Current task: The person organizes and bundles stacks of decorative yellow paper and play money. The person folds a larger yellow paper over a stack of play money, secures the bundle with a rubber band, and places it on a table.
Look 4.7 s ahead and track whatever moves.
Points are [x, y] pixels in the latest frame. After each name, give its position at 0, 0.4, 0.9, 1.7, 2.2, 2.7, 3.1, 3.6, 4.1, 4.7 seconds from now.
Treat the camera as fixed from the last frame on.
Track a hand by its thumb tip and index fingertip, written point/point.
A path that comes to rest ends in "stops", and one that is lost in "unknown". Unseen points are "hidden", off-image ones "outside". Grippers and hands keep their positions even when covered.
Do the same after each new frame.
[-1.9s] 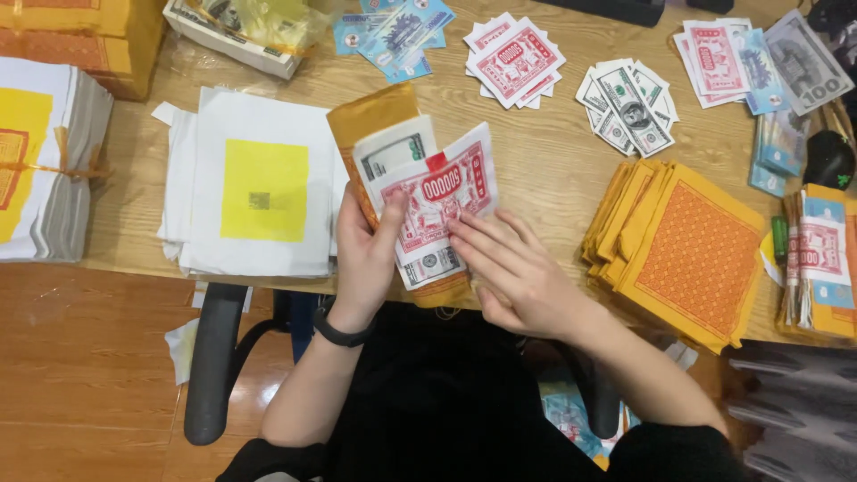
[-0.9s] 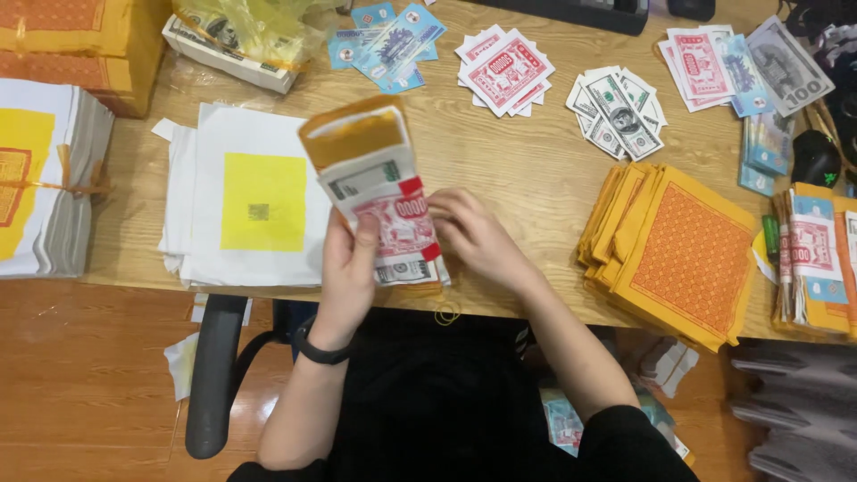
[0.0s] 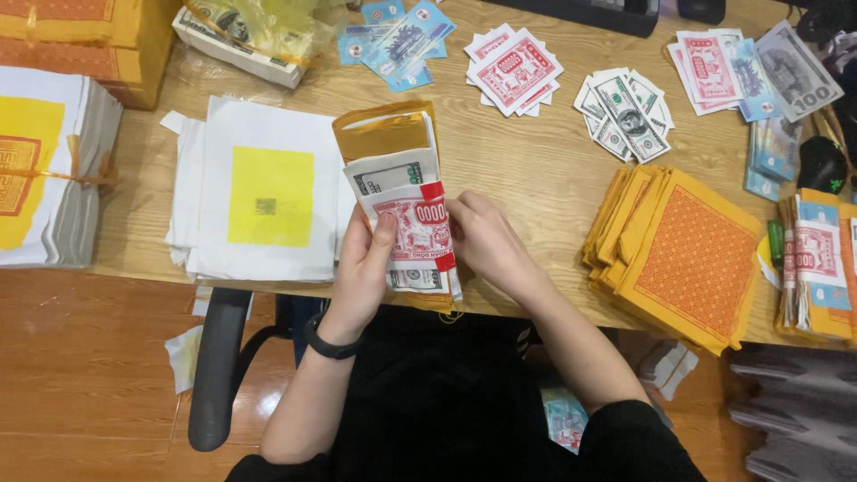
yellow paper bundle with play money: [402, 208] [433, 227] [438, 230] [456, 262] [490, 221] [474, 185] [450, 197] [512, 225] [531, 163] [504, 162]
yellow rubber band: hidden hidden hidden hidden hidden hidden [486, 252] [499, 208] [509, 171] [497, 184]
left hand: [386, 214]/[385, 181] [416, 220]/[430, 206] [421, 221]/[432, 201] [435, 258]/[449, 228] [457, 256]/[455, 230] [521, 243]/[489, 225] [496, 279]/[520, 238] [412, 307]/[446, 220] [468, 199]/[458, 140] [473, 189]/[447, 126]
right hand: [445, 241]/[442, 215] [452, 222]/[450, 202] [465, 225]/[459, 200] [508, 265]/[489, 277] [492, 247]/[509, 199] [520, 212]/[521, 171] [488, 216]/[491, 207] [524, 221]/[537, 201] [541, 148]/[558, 124] [526, 170]/[519, 166]

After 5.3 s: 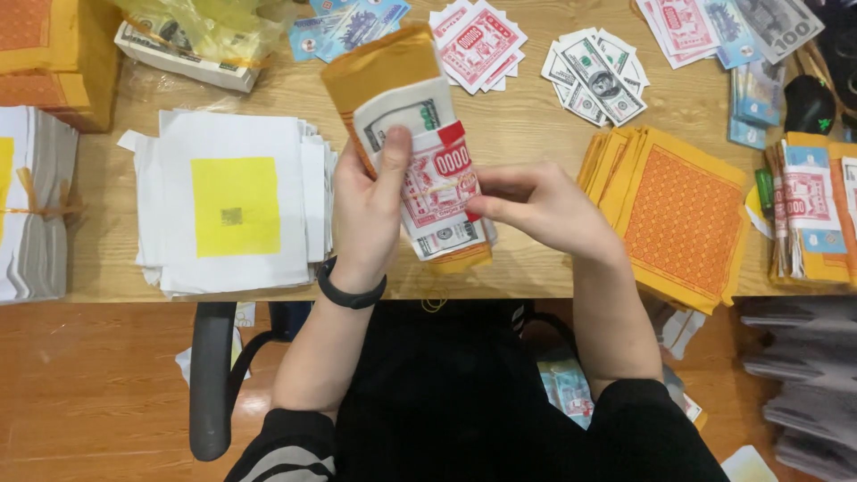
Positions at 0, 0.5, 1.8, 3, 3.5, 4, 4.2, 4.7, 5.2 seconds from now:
yellow paper bundle with play money: [412, 154] [469, 156] outside outside stops
orange patterned yellow paper: [686, 221] [686, 221] [686, 221] [682, 206] [636, 179] [581, 148] [556, 134] [545, 128] [524, 134]
white paper with yellow square: [236, 204] [236, 204] [236, 204] [236, 204] [236, 204] [236, 204] [232, 198] [231, 195] [278, 200]
yellow rubber band: [431, 181] [488, 183] hidden hidden hidden hidden hidden hidden hidden
left hand: [397, 132]/[399, 117] [429, 137]/[436, 117] [397, 201]/[423, 192] [312, 212]/[333, 211] [197, 200]/[174, 182] [200, 201]/[150, 182] [212, 202]/[146, 178] [202, 200]/[155, 182] [217, 181]/[201, 174]
right hand: [461, 205]/[451, 180] [638, 244]/[511, 195] outside [730, 206]/[741, 206] unknown

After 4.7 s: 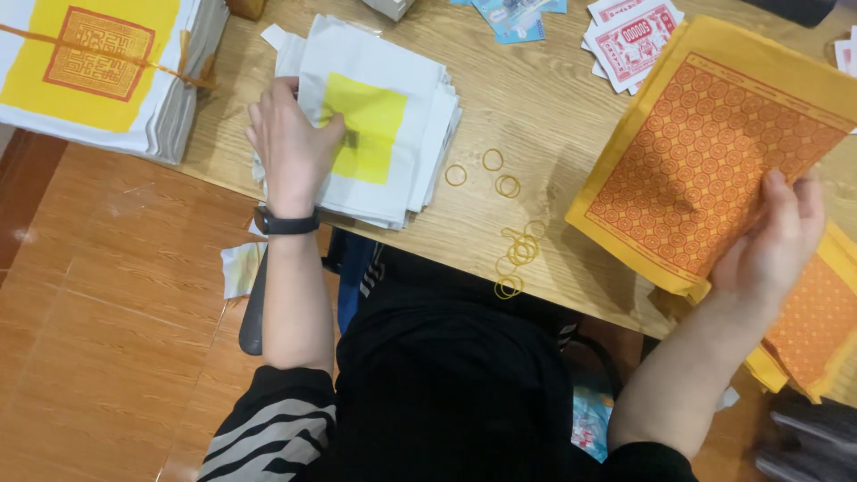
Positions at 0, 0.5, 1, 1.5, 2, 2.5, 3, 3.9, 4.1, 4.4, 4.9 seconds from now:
orange patterned yellow paper: [710, 163] [674, 161] [673, 75] [735, 134] [708, 127] [690, 176] [700, 88] [590, 246] [568, 249] [538, 219] [510, 211]
white paper with yellow square: [362, 126] [450, 150] [609, 183] [605, 190] [612, 204] [635, 234] [672, 182] hidden hidden hidden hidden
play hundred-dollar bill: [776, 120] [776, 120] [776, 120] [776, 120] [776, 120] [776, 120] [776, 120] [776, 120] [776, 120] [776, 120] [751, 109]
left hand: [334, 121]/[299, 90] [403, 111]/[389, 99] [568, 139]/[568, 92] [570, 144]/[555, 87] [584, 153]/[578, 121] [624, 195]/[652, 162] [605, 175]/[604, 163] [604, 251]/[592, 216] [598, 252]/[596, 236] [561, 209]/[564, 202] [529, 193]/[534, 190]
right hand: [768, 176]/[780, 163] [728, 170]/[750, 143] [679, 187]/[691, 157] [675, 198]/[686, 161] [731, 223]/[694, 173] [721, 227]/[707, 194] [768, 220]/[761, 171] [702, 205]/[674, 156] [608, 210]/[625, 173] [604, 178]/[604, 139] [715, 139]/[753, 96]

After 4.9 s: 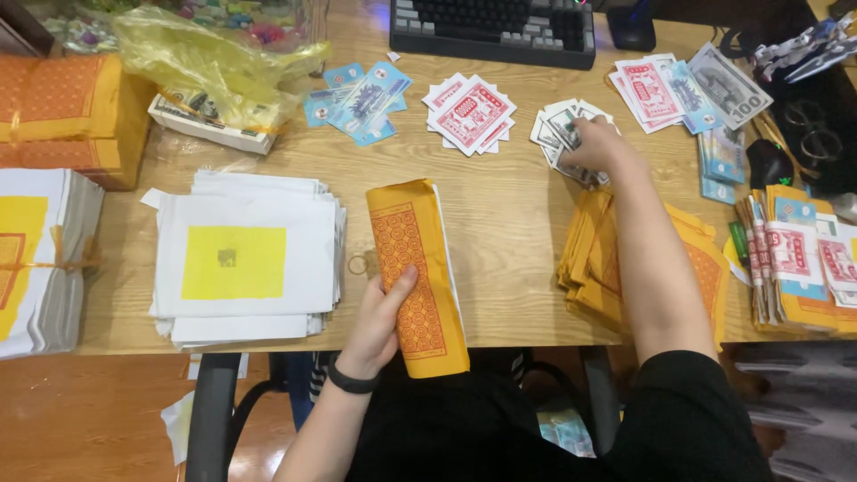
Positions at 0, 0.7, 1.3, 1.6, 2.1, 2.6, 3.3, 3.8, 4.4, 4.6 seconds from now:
orange patterned yellow paper: [416, 278] [421, 276] [396, 270] [386, 276] [410, 284] [410, 286] [350, 235] [349, 250] [367, 248] [365, 234]
play hundred-dollar bill: [573, 137] [460, 244] [395, 267] [390, 274] [419, 285] [417, 285] [354, 245] [349, 265] [366, 260] [364, 249]
blue play banknote: [370, 98] [370, 98] [370, 98] [353, 100] [358, 102] [348, 93] [389, 209] [376, 230] [395, 225] [389, 209]
red and white play banknote: [474, 112] [474, 112] [474, 112] [474, 112] [474, 112] [474, 112] [474, 112] [467, 118] [470, 114] [476, 89]
left hand: [416, 263]/[423, 257] [436, 252]/[440, 247] [383, 251]/[394, 253] [373, 265]/[387, 260] [398, 269]/[414, 264] [395, 269]/[407, 255] [338, 239]/[333, 211] [341, 257]/[339, 227] [357, 250]/[355, 221] [353, 238]/[354, 210]
right hand: [559, 165]/[572, 126] [487, 229]/[450, 239] [440, 312]/[389, 272] [377, 108]/[363, 108] [375, 119]/[350, 94] [355, 101]/[345, 80] [384, 208]/[381, 224] [465, 115]/[458, 109] [480, 112]/[468, 101] [474, 96]/[472, 100]

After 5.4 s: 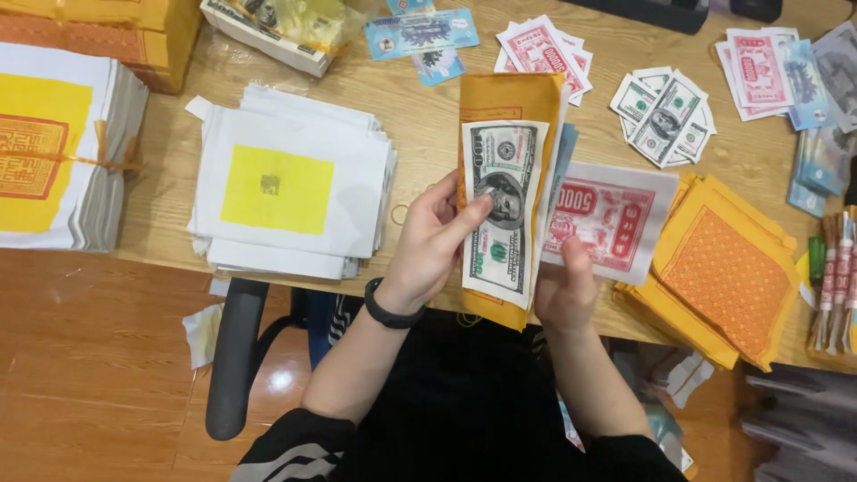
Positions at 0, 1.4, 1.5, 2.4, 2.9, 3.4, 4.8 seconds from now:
orange patterned yellow paper: [509, 201] [292, 168] [268, 175] [468, 248] [479, 300] [499, 256] [611, 185]
play hundred-dollar bill: [502, 208] [257, 147] [226, 161] [453, 232] [463, 283] [487, 253] [612, 165]
red and white play banknote: [605, 221] [333, 195] [307, 204] [482, 277] [483, 332] [497, 287] [565, 221]
yellow rubber band: hidden [431, 196] [431, 196] hidden hidden [544, 264] [543, 207]
left hand: [490, 201]/[488, 163] [283, 194]/[277, 151] [260, 203]/[258, 162] [446, 244]/[459, 224] [458, 286]/[477, 269] [464, 262]/[473, 231] [487, 200]/[484, 169]
right hand: [567, 226]/[585, 179] [458, 197]/[452, 185] [448, 198]/[444, 189] [475, 241]/[481, 225] [513, 318]/[500, 329] [514, 287]/[544, 224] [588, 188]/[618, 165]

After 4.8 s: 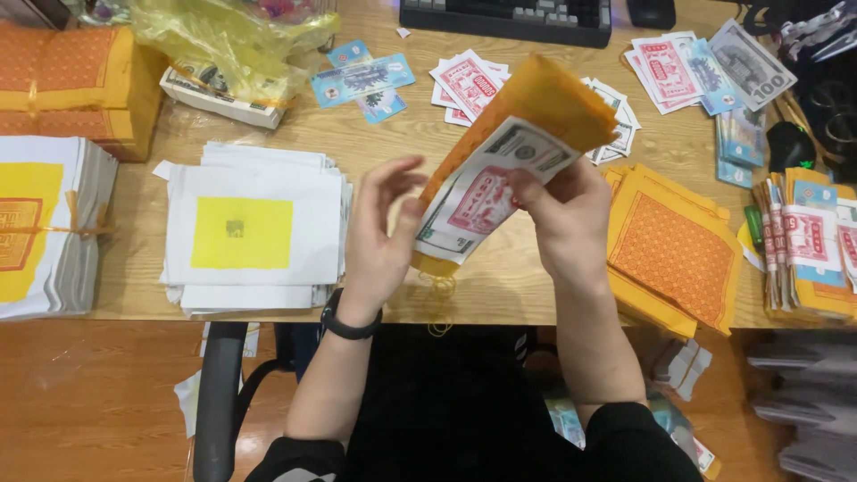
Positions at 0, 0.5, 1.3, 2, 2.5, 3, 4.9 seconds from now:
orange patterned yellow paper: [509, 161] [523, 148] outside outside outside outside hidden
play hundred-dollar bill: [525, 151] [531, 118] outside hidden hidden hidden hidden
red and white play banknote: [485, 201] [511, 179] outside outside outside outside hidden
yellow rubber band: [475, 198] [493, 181] hidden hidden hidden hidden hidden
left hand: [417, 195]/[411, 169] [461, 208]/[444, 153] [434, 237]/[434, 189] [415, 235]/[430, 200] [418, 236]/[434, 207] [349, 259]/[363, 227] [233, 215]/[234, 209]
right hand: [509, 175]/[530, 151] [519, 185]/[510, 191] outside outside outside [655, 282]/[657, 232] unknown

